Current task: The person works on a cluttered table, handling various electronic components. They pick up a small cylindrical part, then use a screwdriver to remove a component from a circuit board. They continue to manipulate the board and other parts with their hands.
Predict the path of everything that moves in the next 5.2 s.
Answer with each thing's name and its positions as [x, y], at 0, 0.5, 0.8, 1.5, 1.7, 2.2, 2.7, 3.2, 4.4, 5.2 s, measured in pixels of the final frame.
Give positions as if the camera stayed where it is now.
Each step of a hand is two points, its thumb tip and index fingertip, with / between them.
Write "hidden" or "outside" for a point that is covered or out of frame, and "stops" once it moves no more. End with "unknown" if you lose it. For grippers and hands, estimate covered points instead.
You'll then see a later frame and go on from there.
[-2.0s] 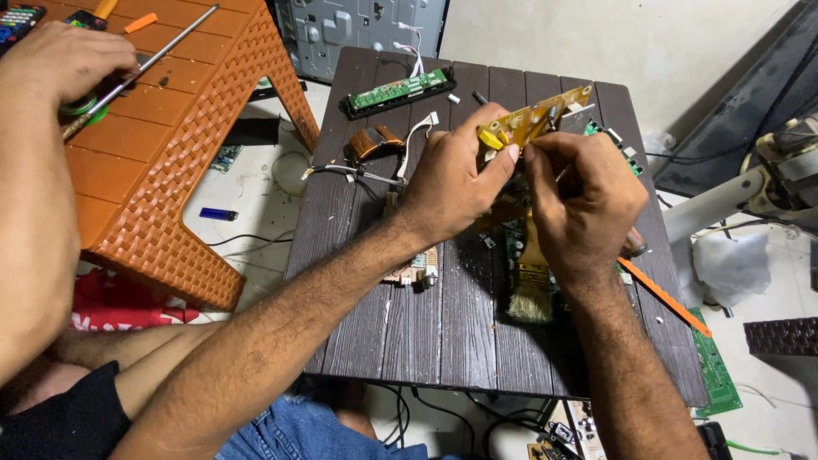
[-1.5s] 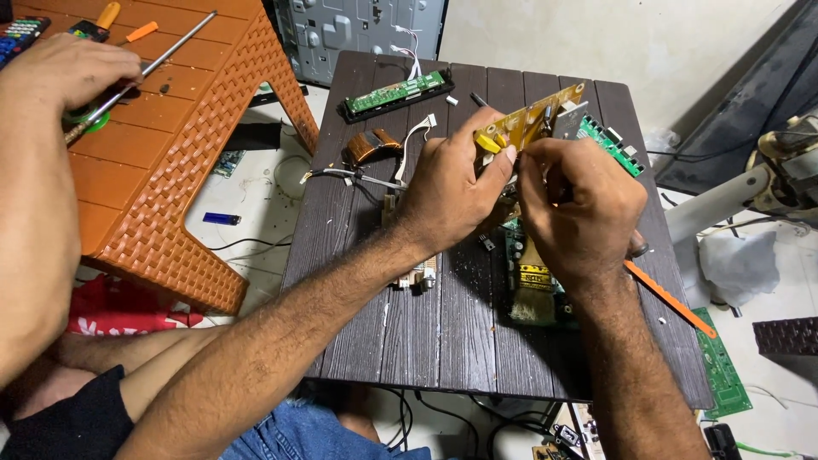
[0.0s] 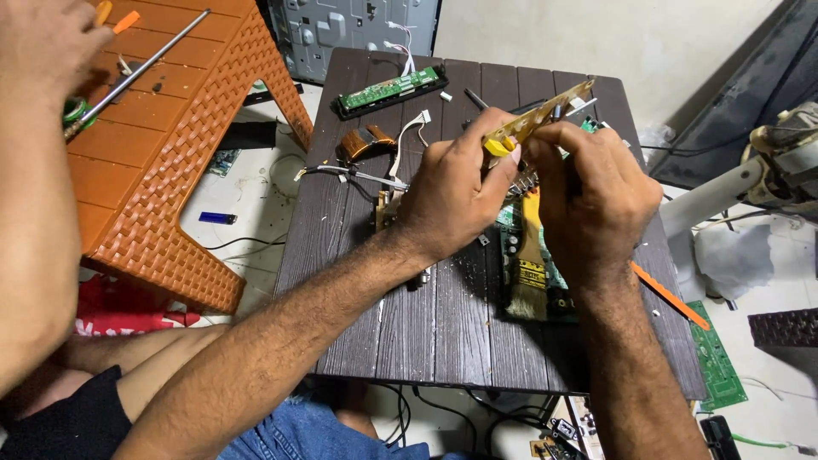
yellow-brown circuit board: [537, 125] [530, 124] [525, 124] [516, 114] [532, 125] [539, 133] [523, 136] [506, 120] [539, 133] [503, 126]
left hand: [512, 159]/[523, 130] [505, 152]/[514, 128] [502, 144]/[510, 122] [500, 135]/[501, 115] [514, 159]/[520, 129] [519, 163]/[525, 149] [505, 148]/[506, 147] [494, 121]/[494, 115] [525, 165]/[534, 138] [495, 136]/[495, 110]
right hand: [539, 134]/[538, 135] [530, 137]/[529, 138] [528, 146]/[517, 147] [512, 151]/[509, 157] [526, 144]/[524, 152] [533, 135]/[535, 144] [527, 136]/[530, 146] [501, 152]/[508, 157] [529, 144]/[528, 144] [513, 147]/[504, 151]

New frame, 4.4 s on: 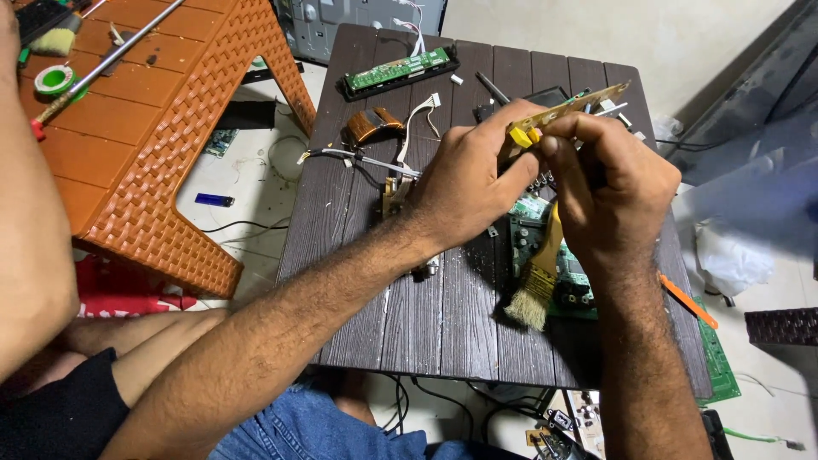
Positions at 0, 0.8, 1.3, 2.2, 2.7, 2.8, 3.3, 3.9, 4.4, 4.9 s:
yellow-brown circuit board: [560, 120] [521, 111] [524, 108] [547, 107] [547, 107] [545, 107] [528, 114] [524, 112] [528, 110] [544, 108]
left hand: [543, 153]/[554, 125] [511, 122]/[511, 94] [511, 120]/[507, 84] [522, 150]/[533, 71] [534, 142]/[540, 94] [536, 141]/[542, 110] [517, 130]/[513, 94] [512, 117]/[517, 88] [521, 124]/[533, 74] [524, 164]/[528, 163]
right hand: [549, 131]/[549, 132] [530, 134]/[520, 138] [519, 145]/[515, 141] [537, 135]/[537, 138] [538, 134]/[539, 139] [540, 132]/[541, 135] [539, 131]/[532, 131] [549, 141]/[520, 142] [529, 148]/[516, 138] [546, 141]/[536, 135]

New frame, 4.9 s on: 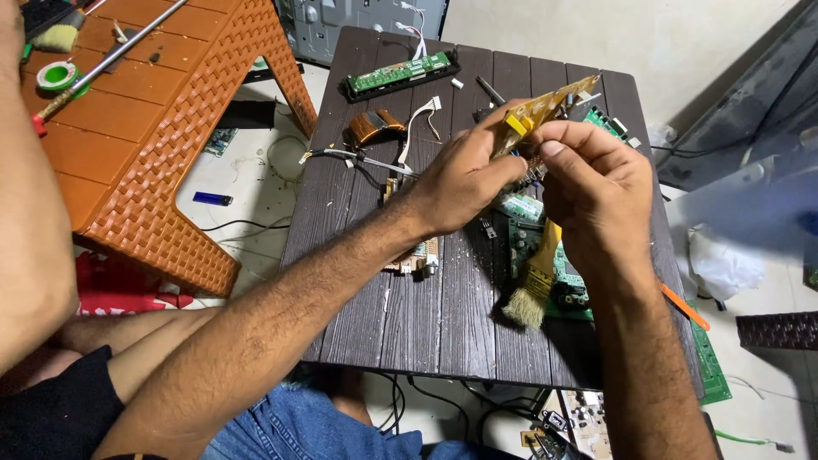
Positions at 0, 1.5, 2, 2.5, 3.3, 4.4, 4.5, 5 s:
left hand: [524, 167]/[527, 166] [526, 135]/[534, 125] [527, 140]/[545, 108] [528, 141]/[542, 114] [524, 137]/[538, 110] [511, 191]/[510, 186] [510, 183]/[505, 183] [511, 175]/[525, 139]
right hand: [545, 144]/[536, 138] [528, 129]/[538, 133] [538, 130]/[545, 137] [540, 137]/[549, 146] [535, 137]/[539, 139] [549, 140]/[549, 145] [553, 141]/[551, 145] [539, 150]/[546, 136]

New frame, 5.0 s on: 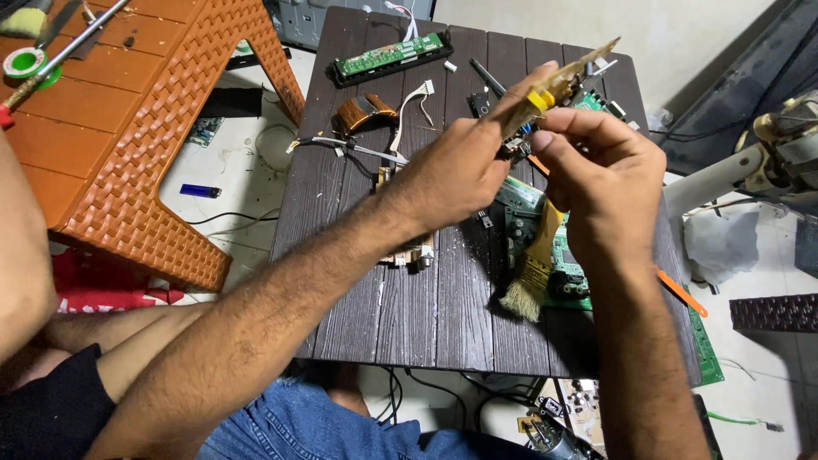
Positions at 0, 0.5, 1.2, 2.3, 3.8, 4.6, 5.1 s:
yellow-brown circuit board: [552, 95] [560, 84] [574, 110] [566, 85] [576, 103] [579, 102] [570, 81]
left hand: [507, 161]/[522, 123] [499, 139]/[535, 48] [508, 174]/[563, 91] [512, 157]/[532, 73] [515, 162]/[550, 91] [510, 168]/[561, 84] [514, 148]/[519, 137]
right hand: [538, 134]/[544, 119] [535, 134]/[539, 129] [578, 112]/[581, 116] [554, 126]/[552, 132] [555, 129]/[559, 131] [570, 119]/[575, 128] [557, 133]/[542, 149]

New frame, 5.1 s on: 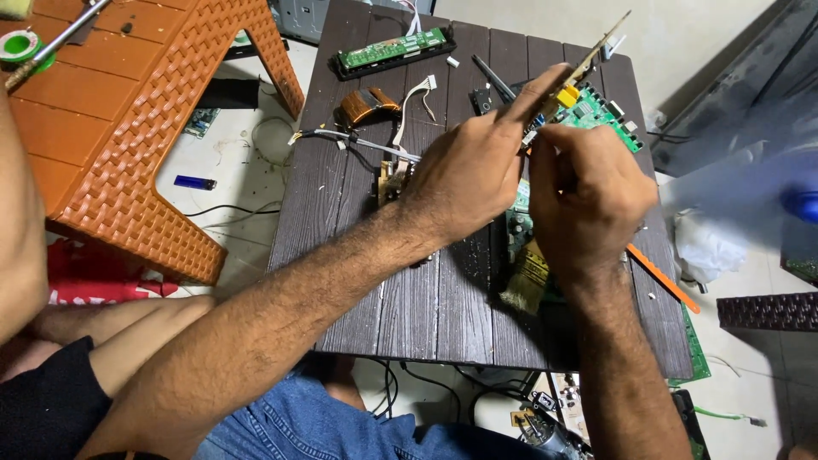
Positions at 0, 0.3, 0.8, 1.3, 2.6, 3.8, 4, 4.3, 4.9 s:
yellow-brown circuit board: [575, 79] [582, 100] [597, 113] [587, 111] [562, 86] [584, 114] [579, 109] [575, 103] [573, 102]
left hand: [517, 145]/[523, 134] [516, 156]/[560, 86] [517, 177]/[582, 97] [509, 173]/[575, 91] [522, 158]/[505, 157] [526, 176]/[564, 100] [527, 175]/[518, 178] [527, 170]/[521, 167] [525, 169]/[508, 172]
right hand: [561, 130]/[546, 146] [579, 123]/[571, 136] [602, 116]/[597, 127] [579, 122]/[580, 141] [556, 121]/[555, 121] [597, 124]/[588, 134] [584, 133]/[578, 140] [576, 119]/[582, 126] [570, 120]/[574, 120]

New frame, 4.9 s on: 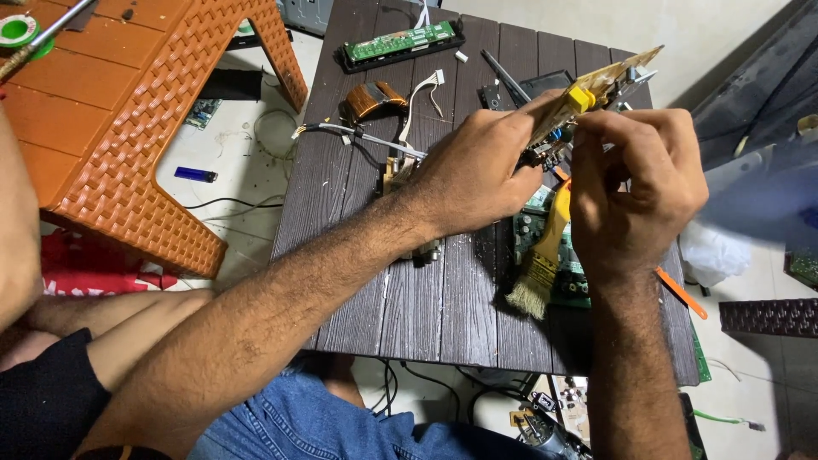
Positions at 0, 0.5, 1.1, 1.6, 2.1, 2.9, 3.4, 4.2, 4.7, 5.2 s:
yellow-brown circuit board: [587, 98] [586, 88] [601, 110] [594, 103] [600, 112] [589, 97] [602, 115] [593, 113] [597, 113] [587, 99]
left hand: [534, 166]/[516, 170] [533, 160]/[522, 164] [536, 173]/[581, 91] [534, 168]/[528, 170] [526, 176]/[586, 94] [532, 160]/[566, 91] [526, 169]/[582, 102] [522, 171]/[578, 97] [527, 173]/[578, 94] [524, 161]/[569, 84]
right hand: [583, 116]/[587, 117] [586, 117]/[583, 122] [614, 122]/[610, 133] [617, 124]/[609, 116] [600, 114]/[605, 131] [588, 129]/[591, 137] [602, 132]/[600, 149] [593, 124]/[599, 134] [589, 122]/[597, 136] [569, 131]/[573, 143]

